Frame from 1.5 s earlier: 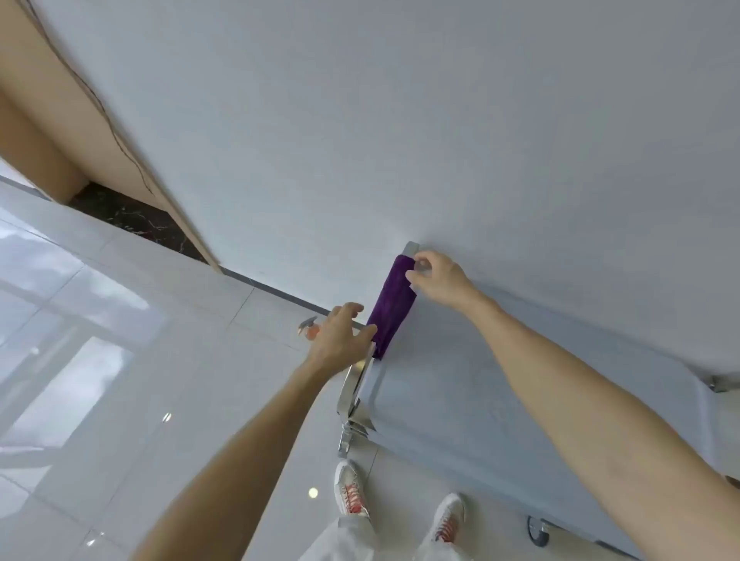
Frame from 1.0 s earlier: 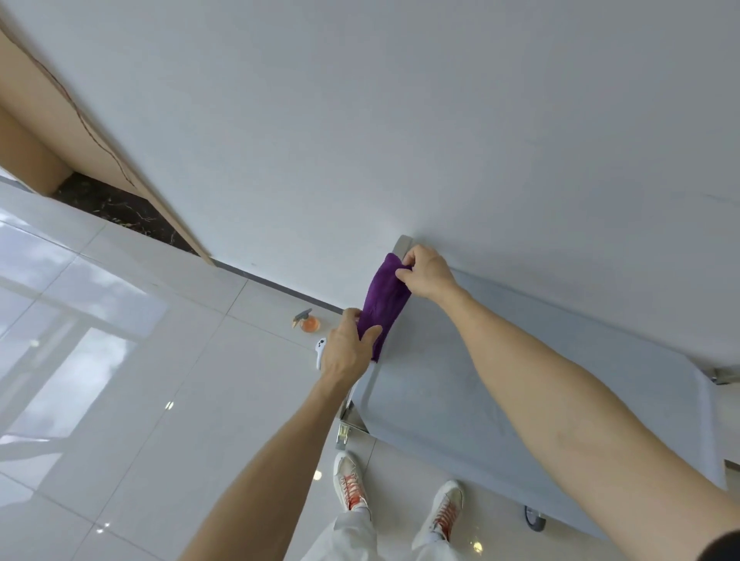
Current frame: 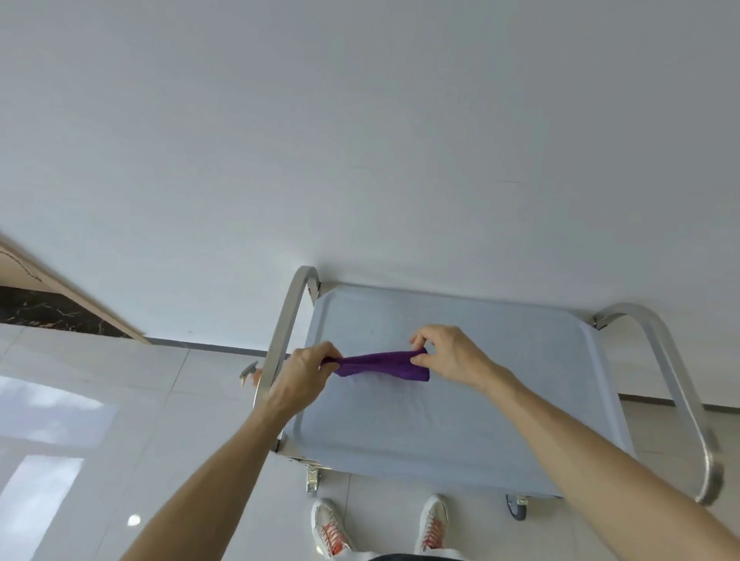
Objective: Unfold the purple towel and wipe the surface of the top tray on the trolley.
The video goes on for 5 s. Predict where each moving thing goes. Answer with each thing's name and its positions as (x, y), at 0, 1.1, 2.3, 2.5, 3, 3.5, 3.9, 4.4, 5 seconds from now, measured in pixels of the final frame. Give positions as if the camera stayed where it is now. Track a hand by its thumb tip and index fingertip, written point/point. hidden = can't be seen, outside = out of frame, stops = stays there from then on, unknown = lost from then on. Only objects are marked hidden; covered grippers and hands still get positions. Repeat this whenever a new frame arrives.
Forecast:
purple towel: (379, 365) (381, 406) (353, 421) (368, 379) (324, 379) (332, 376) (381, 342) (375, 337) (377, 337)
left hand: (333, 364)/(337, 362) (390, 428)/(412, 409) (381, 414)/(378, 384) (392, 372)/(388, 345) (348, 369)/(340, 341) (354, 369)/(352, 342) (405, 339)/(404, 314) (396, 329)/(382, 305) (394, 329)/(385, 303)
right hand: (416, 363)/(419, 357) (456, 422)/(447, 402) (425, 408)/(433, 382) (427, 407)/(434, 381) (427, 408)/(434, 382) (425, 407)/(433, 383) (426, 407)/(433, 382) (425, 406)/(432, 381) (466, 397)/(477, 376)

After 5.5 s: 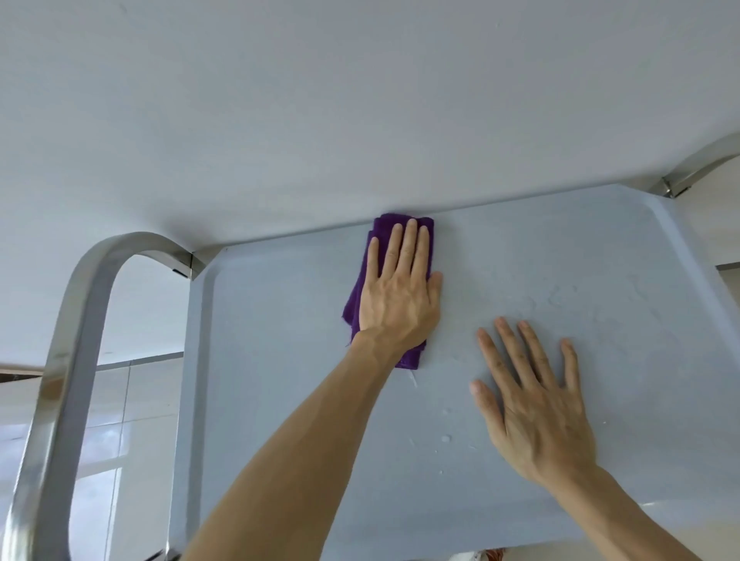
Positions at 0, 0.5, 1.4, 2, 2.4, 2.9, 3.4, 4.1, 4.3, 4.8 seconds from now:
purple towel: (393, 291) (371, 280) (389, 436) (448, 458) (389, 459) (517, 436) (499, 433) (521, 419) (559, 329) (515, 368)
left hand: (431, 271)/(415, 229) (406, 259)/(391, 217) (428, 415)/(416, 362) (485, 427)/(465, 374) (419, 430)/(400, 375) (526, 401)/(507, 347) (412, 355)/(406, 312) (409, 353)/(395, 311) (409, 351)/(394, 311) (398, 351)/(378, 312)
right hand: (482, 380)/(492, 331) (487, 375)/(493, 331) (488, 374)/(493, 330) (567, 379)/(557, 335) (561, 379)/(553, 334) (585, 370)/(575, 327) (463, 421)/(475, 366) (493, 431)/(478, 375) (528, 318)/(540, 266) (491, 369)/(474, 320)

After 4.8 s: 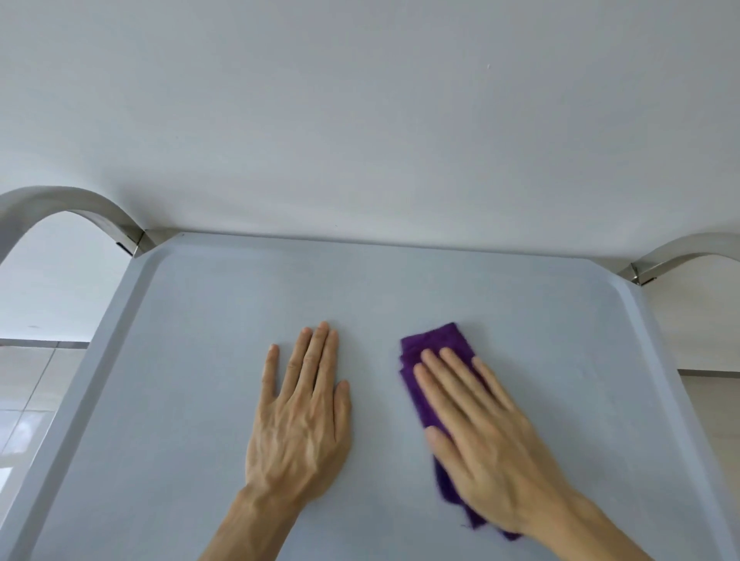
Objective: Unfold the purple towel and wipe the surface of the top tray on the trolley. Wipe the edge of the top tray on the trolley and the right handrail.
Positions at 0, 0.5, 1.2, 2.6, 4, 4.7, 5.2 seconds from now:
purple towel: (458, 428) (431, 343) (518, 450) (617, 430) (546, 375) outside outside
left hand: (336, 384)/(326, 336) (342, 387)/(328, 337) (346, 385)/(331, 335) (496, 464)/(482, 403) (476, 446)/(470, 390) (564, 465)/(573, 429) (651, 484)/(630, 428)
right hand: (432, 423)/(425, 365) (400, 338)/(405, 289) (484, 438)/(489, 378) (592, 407)/(606, 356) (526, 362)/(524, 318) outside outside

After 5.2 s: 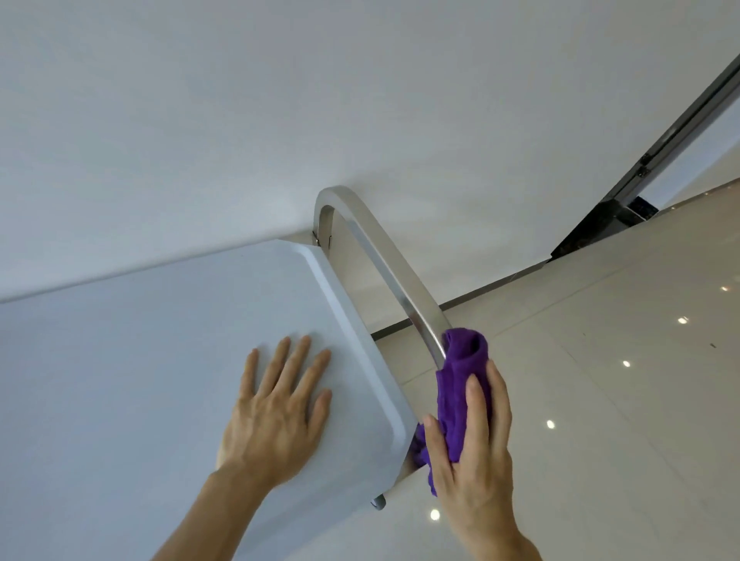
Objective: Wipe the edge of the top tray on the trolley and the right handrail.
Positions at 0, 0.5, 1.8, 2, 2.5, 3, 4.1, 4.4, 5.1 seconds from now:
purple towel: (457, 405) (395, 279) (425, 341) (436, 370) (446, 439) (430, 449) (400, 456) (392, 485) (357, 476)
left hand: (320, 392)/(317, 356) (322, 392)/(319, 358) (320, 391)/(312, 366) (313, 466)/(304, 417) (287, 546)/(279, 479) (287, 555)/(280, 482) outside/(282, 506) outside/(284, 506) outside
right hand: (430, 415)/(468, 365) (365, 269)/(362, 226) (412, 327)/(407, 269) (430, 358)/(442, 307) (438, 413)/(474, 370) (440, 439)/(464, 403) (397, 447)/(438, 427) (398, 467)/(415, 443) (347, 483)/(360, 471)

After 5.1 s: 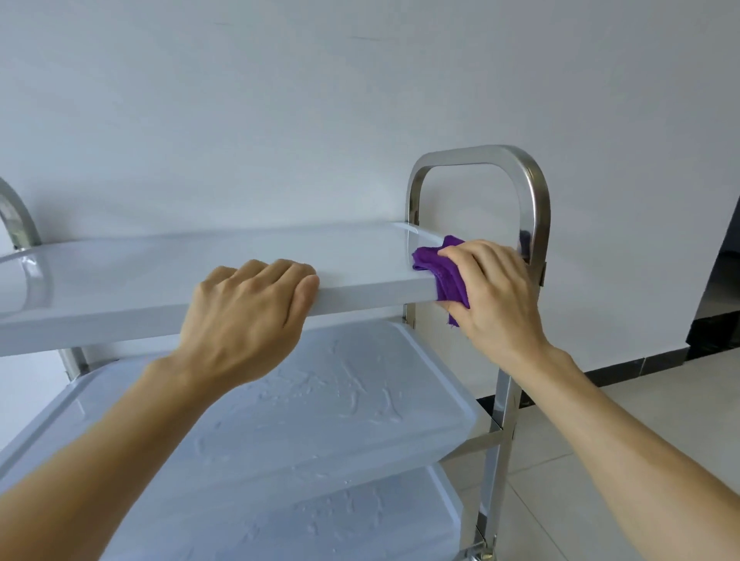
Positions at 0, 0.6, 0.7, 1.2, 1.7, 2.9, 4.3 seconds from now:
purple towel: (449, 275) (462, 267) (426, 277) (379, 310) (343, 318) (151, 339) outside
left hand: (305, 272)/(310, 287) (298, 276)/(305, 293) (301, 273)/(309, 281) (299, 264)/(331, 261) (348, 310)/(343, 265) (185, 350)/(147, 288) outside
right hand: (440, 301)/(450, 255) (470, 300)/(468, 255) (425, 311)/(429, 257) (420, 256)/(393, 258) (438, 267)/(416, 263) (292, 315)/(308, 285) (202, 325)/(183, 291)

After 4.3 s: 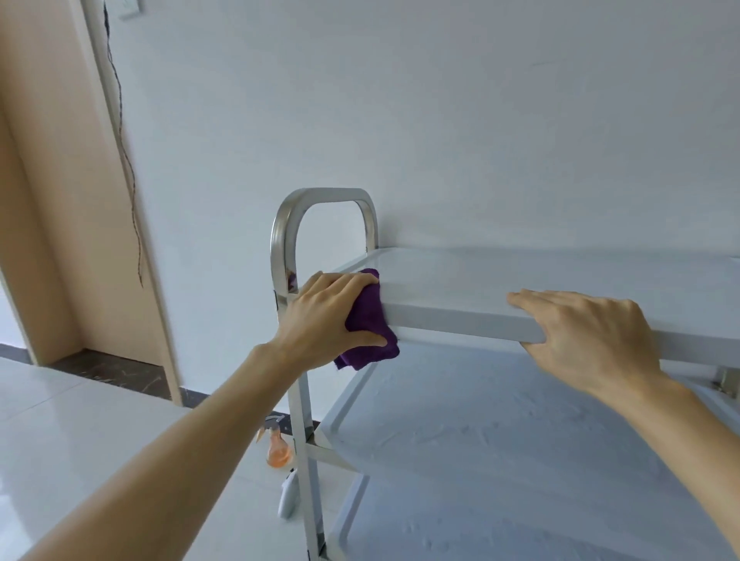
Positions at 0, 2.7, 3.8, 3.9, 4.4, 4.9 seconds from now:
purple towel: (364, 322) (301, 348) (306, 444) (318, 439) (329, 465) (340, 456)
left hand: (388, 341)/(374, 282) (316, 343)/(278, 320) (344, 458)/(314, 438) (352, 455)/(310, 427) (336, 477)/(348, 436) (341, 470)/(362, 415)
right hand: (529, 336)/(516, 303) (522, 327)/(523, 305) (431, 434)/(422, 417) (435, 458)/(432, 429) (453, 525)/(442, 457) (457, 523)/(443, 457)

